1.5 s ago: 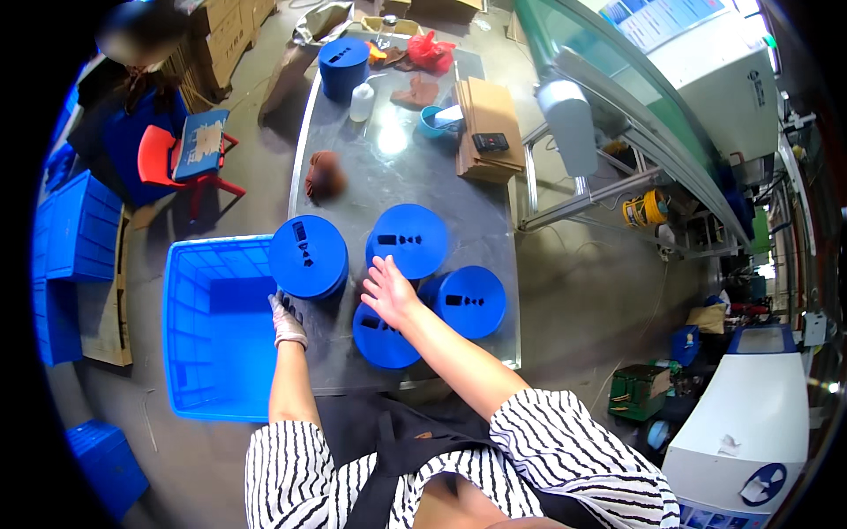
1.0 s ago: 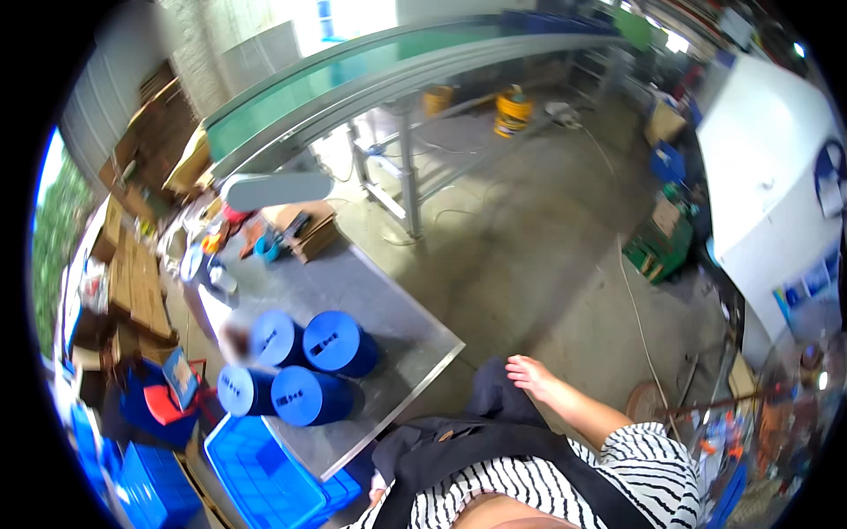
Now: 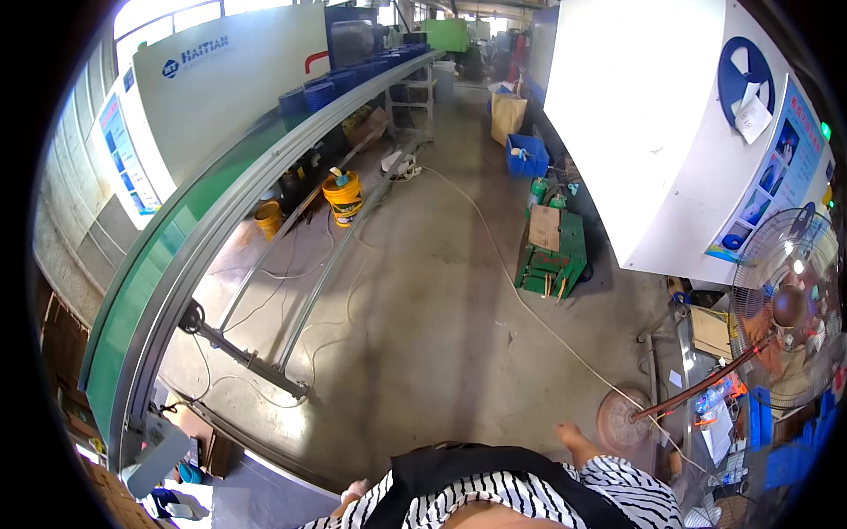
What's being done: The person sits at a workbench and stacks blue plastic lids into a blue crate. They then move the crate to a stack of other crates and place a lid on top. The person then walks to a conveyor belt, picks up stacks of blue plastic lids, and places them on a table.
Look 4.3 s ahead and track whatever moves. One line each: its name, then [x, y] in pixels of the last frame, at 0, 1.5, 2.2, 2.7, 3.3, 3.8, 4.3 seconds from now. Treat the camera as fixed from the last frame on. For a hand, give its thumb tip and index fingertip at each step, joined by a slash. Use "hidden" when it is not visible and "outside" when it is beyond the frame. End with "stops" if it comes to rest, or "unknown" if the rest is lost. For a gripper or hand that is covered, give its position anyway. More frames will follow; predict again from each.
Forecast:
stack of blue round lids: hidden [318, 97] [318, 97] [315, 101] [327, 63] [321, 71] [318, 68]
stack of blue round lids: hidden [344, 78] [344, 78] [344, 78] [344, 78] [331, 90] [329, 89]
left hand: [372, 488]/[369, 483] [373, 239]/[370, 241] [317, 89]/[315, 93] [305, 115]/[301, 111] [313, 73]/[308, 70] [303, 76]/[313, 72] [315, 73]/[310, 79]
right hand: [553, 426]/[557, 423] [492, 235]/[493, 237] [367, 93]/[362, 93] [326, 83]/[320, 96] [341, 47]/[332, 53] [340, 61]/[333, 69] [332, 67]/[324, 79]

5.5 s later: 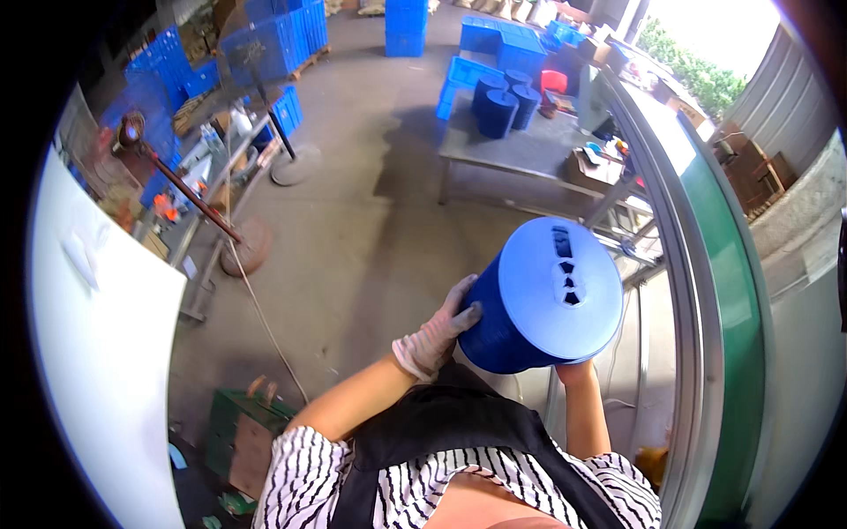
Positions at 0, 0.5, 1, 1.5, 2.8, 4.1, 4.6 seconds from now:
stack of blue round lids: [549, 291] [463, 145] [430, 68] [433, 49] [475, 97] [485, 93] [485, 93]
stack of blue round lids: [492, 333] [444, 231] hidden hidden hidden [463, 105] hidden
left hand: [477, 305]/[480, 280] [412, 181]/[415, 184] [390, 101]/[394, 110] [394, 76]/[398, 86] [465, 106]/[466, 114] [436, 134]/[434, 139] [448, 171]/[444, 174]
right hand: [579, 317]/[564, 304] [498, 187]/[477, 199] [452, 113]/[442, 119] [447, 81]/[437, 86] [469, 129]/[469, 130] [342, 168]/[335, 178] [390, 170]/[384, 185]

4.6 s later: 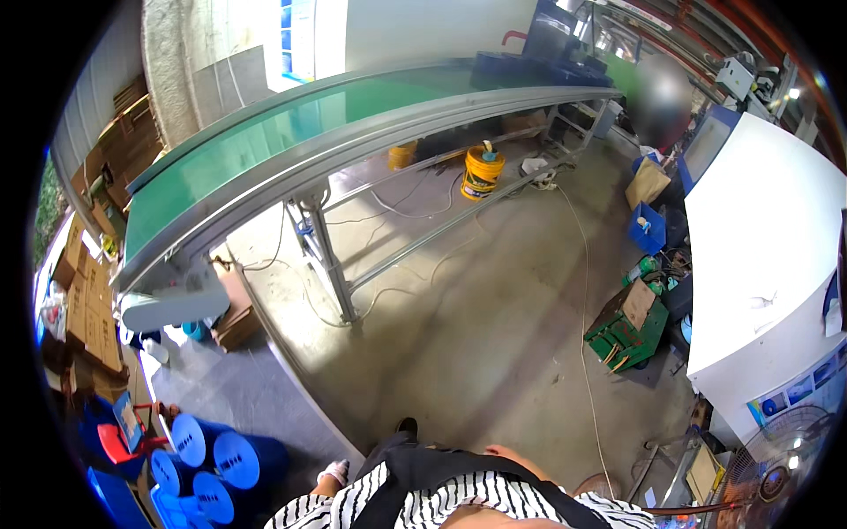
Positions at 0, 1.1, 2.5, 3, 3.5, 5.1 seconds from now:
stack of blue round lids: hidden [495, 50] [422, 44] [437, 32] [438, 37] [421, 85]
stack of blue round lids: hidden [511, 48] [511, 48] [511, 48] [451, 46] [431, 132]
left hand: [345, 466]/[346, 469] [485, 78]/[486, 80] [403, 57]/[396, 53] [415, 25]/[421, 30] [419, 64]/[418, 54] [454, 96]/[434, 104]
right hand: [484, 451]/[488, 442] [497, 193]/[495, 194] [428, 42]/[422, 52] [453, 25]/[444, 33] [455, 51]/[449, 61] [410, 88]/[401, 101]

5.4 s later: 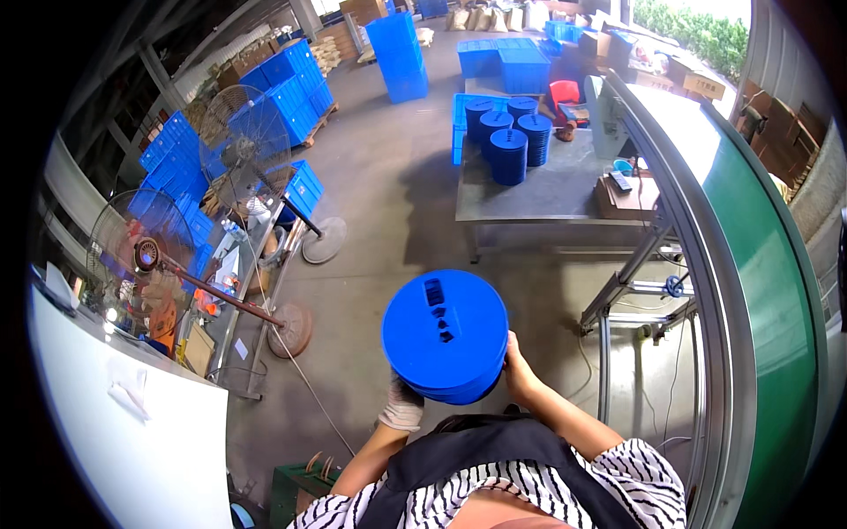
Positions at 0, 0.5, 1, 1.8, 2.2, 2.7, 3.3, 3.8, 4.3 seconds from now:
stack of blue round lids: [445, 332] [405, 198] [429, 122] [459, 100] [471, 123] [479, 136] [481, 136] [481, 136] hidden
stack of blue round lids: [457, 393] hidden hidden hidden [475, 156] [473, 166] [472, 177] hidden hidden
left hand: [393, 360]/[412, 343] [377, 258]/[391, 254] [409, 162]/[421, 165] [450, 119]/[458, 124] [461, 137]/[468, 145] [471, 147]/[477, 154] [434, 177]/[431, 186] [493, 246]/[498, 250] [538, 311]/[541, 315]
right hand: [513, 334]/[492, 326] [460, 213]/[449, 221] [469, 150]/[465, 157] [485, 139]/[483, 145] [487, 157]/[486, 163] [496, 169]/[495, 174] [465, 258]/[466, 270] [420, 367]/[418, 370] [415, 433]/[416, 431]

